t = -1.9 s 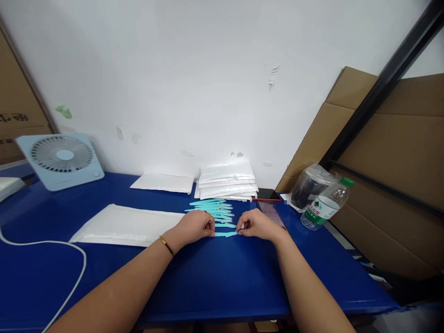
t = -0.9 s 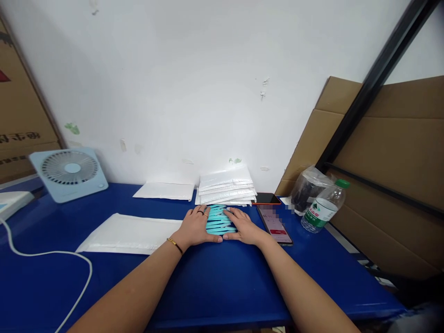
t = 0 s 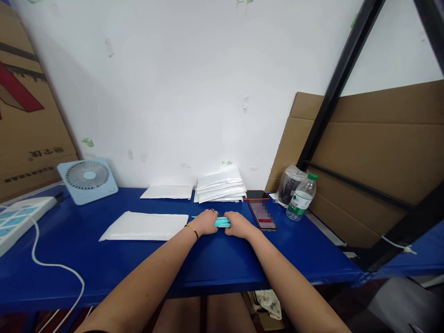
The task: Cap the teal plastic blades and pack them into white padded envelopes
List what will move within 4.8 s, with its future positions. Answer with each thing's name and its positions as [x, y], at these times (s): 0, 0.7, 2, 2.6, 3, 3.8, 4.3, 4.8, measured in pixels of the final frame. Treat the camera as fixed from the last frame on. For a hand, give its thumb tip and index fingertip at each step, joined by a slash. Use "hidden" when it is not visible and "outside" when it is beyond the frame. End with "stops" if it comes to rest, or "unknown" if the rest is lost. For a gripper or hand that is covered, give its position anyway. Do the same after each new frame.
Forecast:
white padded envelope: [147, 227] [147, 227] [147, 227] [188, 244] [187, 240] [221, 287] [227, 286] [226, 282]
bunch of teal plastic blades: [222, 222] [221, 230] [265, 274] [273, 247] [271, 252] [264, 228] [259, 224] [253, 221]
left hand: [215, 227]/[217, 221] [232, 228]/[229, 224] [237, 307]/[236, 274] [190, 289]/[187, 263] [185, 256]/[183, 221] [211, 328]/[229, 288] [214, 322]/[237, 316] [215, 310]/[241, 320]
right hand: [228, 229]/[225, 222] [205, 215]/[213, 216] [264, 272]/[263, 291] [270, 230]/[273, 248] [267, 234]/[266, 249] [259, 210]/[257, 223] [251, 208]/[251, 223] [247, 213]/[247, 228]

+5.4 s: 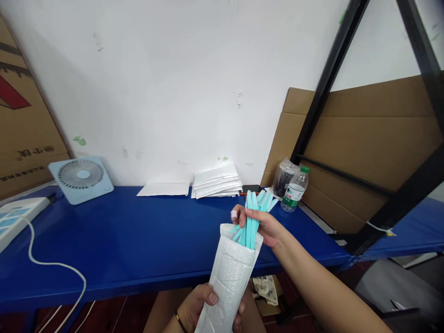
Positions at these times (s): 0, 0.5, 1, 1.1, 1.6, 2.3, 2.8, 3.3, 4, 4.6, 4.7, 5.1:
white padded envelope: [228, 280] [226, 280] [225, 277] [225, 277] [225, 278] [213, 264] [218, 201] [212, 173] [220, 171] stops
white padded envelope: [164, 189] [164, 189] [164, 189] [164, 189] [164, 189] [164, 189] [164, 189] [164, 189] [163, 193] [200, 217] [206, 214] [209, 192]
bunch of teal plastic blades: [253, 218] [241, 221] [243, 224] [242, 224] hidden hidden hidden hidden hidden hidden hidden hidden
left hand: [215, 302]/[241, 306] [215, 293]/[240, 304] [212, 291]/[240, 302] [211, 292]/[240, 303] [212, 293]/[243, 304] [208, 263]/[231, 261] [190, 206]/[195, 207] [201, 176]/[198, 174] [172, 199]/[169, 189] [200, 228]/[204, 203] [200, 226]/[208, 200] [215, 201]/[225, 194]
right hand: [245, 212]/[244, 226] [232, 235]/[223, 238] [245, 254]/[218, 224] [240, 250]/[217, 226] [230, 234]/[228, 239] [243, 228]/[232, 213] [240, 189]/[241, 186] [224, 166]/[225, 165] [218, 168]/[219, 166] [220, 208]/[221, 206] [229, 204]/[230, 203] [232, 205]/[228, 201]

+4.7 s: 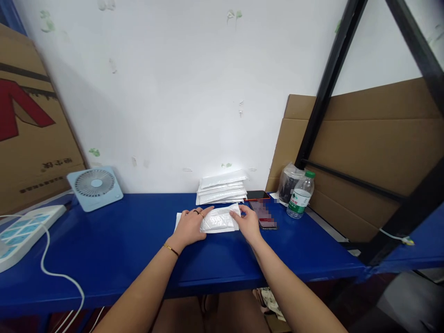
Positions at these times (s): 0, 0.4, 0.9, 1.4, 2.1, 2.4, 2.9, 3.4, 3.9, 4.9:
white padded envelope: [210, 221] [213, 200] [212, 196] [189, 197] [158, 182] [152, 215] [155, 222] stops
teal plastic blade: hidden hidden hidden hidden hidden hidden hidden [223, 210] [214, 201] [214, 201]
left hand: [204, 233]/[213, 207] [219, 208]/[229, 201] [212, 211]/[225, 197] [187, 210]/[202, 197] [160, 195]/[178, 180] [149, 228]/[166, 203] [230, 232]/[230, 217] [222, 220]/[220, 221] [220, 219]/[217, 219] [213, 222]/[211, 223]
right hand: [233, 211]/[234, 209] [237, 211]/[232, 207] [231, 208]/[226, 210] [241, 203]/[240, 211] [237, 207]/[235, 212] [246, 224]/[239, 222] [238, 220]/[236, 221] [236, 220]/[235, 220] [243, 221]/[243, 220] [233, 220]/[234, 219]

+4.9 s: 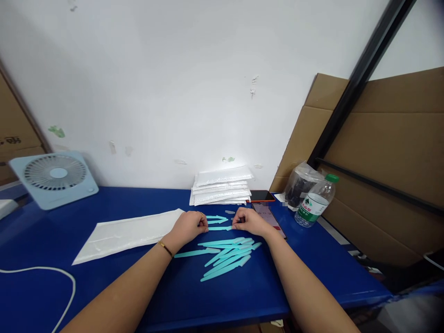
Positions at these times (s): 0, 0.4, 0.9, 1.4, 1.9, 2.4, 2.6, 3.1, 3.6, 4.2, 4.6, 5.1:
teal plastic blade: hidden hidden [222, 236] [213, 224] [217, 225] hidden hidden hidden hidden hidden hidden hidden
left hand: [208, 230]/[206, 231] [201, 223]/[200, 223] [213, 236]/[211, 238] [207, 225]/[205, 226] [212, 232]/[208, 236] [213, 234]/[208, 233] [219, 237]/[214, 238] [213, 229]/[210, 233] [196, 246]/[193, 245] [214, 230]/[210, 231] [218, 247]/[213, 243] [208, 231]/[203, 226]
right hand: [233, 229]/[234, 226] [237, 223]/[238, 222] [235, 236]/[236, 233] [238, 226]/[239, 224] [243, 237]/[243, 235] [240, 231]/[239, 227] [237, 240]/[237, 235] [238, 227]/[241, 227] [232, 230]/[231, 228] [231, 229]/[232, 228] [239, 223]/[240, 224] [242, 223]/[244, 222]

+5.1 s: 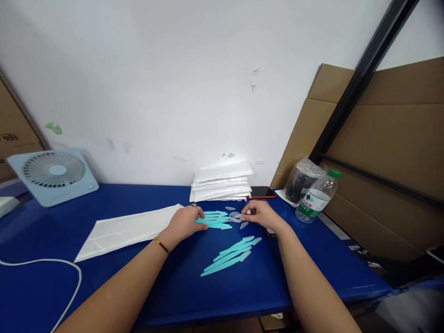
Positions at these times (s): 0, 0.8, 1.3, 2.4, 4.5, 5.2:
bunch of teal plastic blades: [230, 255] [230, 255] [230, 255] [230, 255] [215, 227] [216, 232]
left hand: [208, 227]/[204, 222] [217, 231]/[213, 233] [218, 230]/[217, 228] [217, 242]/[216, 245] unknown
right hand: [243, 219]/[244, 217] [240, 227]/[241, 226] [257, 246]/[254, 237] [242, 244]/[242, 240] [229, 231]/[220, 227] [242, 208]/[237, 206]

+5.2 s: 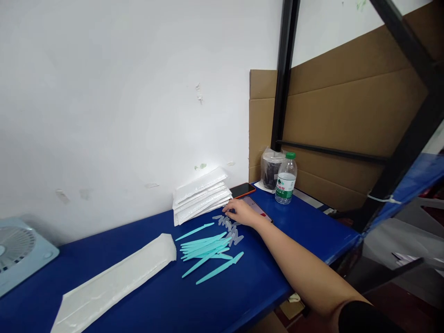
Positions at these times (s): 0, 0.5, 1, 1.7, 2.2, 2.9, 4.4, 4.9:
teal plastic blade: [195, 231] [200, 230] [200, 225] [200, 226] [204, 229] stops
teal plastic blade: hidden hidden hidden hidden hidden [214, 239] [207, 231] [209, 232]
right hand: [227, 215]/[222, 214] [221, 222]/[221, 222] [220, 218]/[220, 217] [218, 220]/[218, 219] [215, 226]/[214, 225] [227, 229]/[225, 228] [218, 227]/[217, 227] [233, 225]/[232, 224]

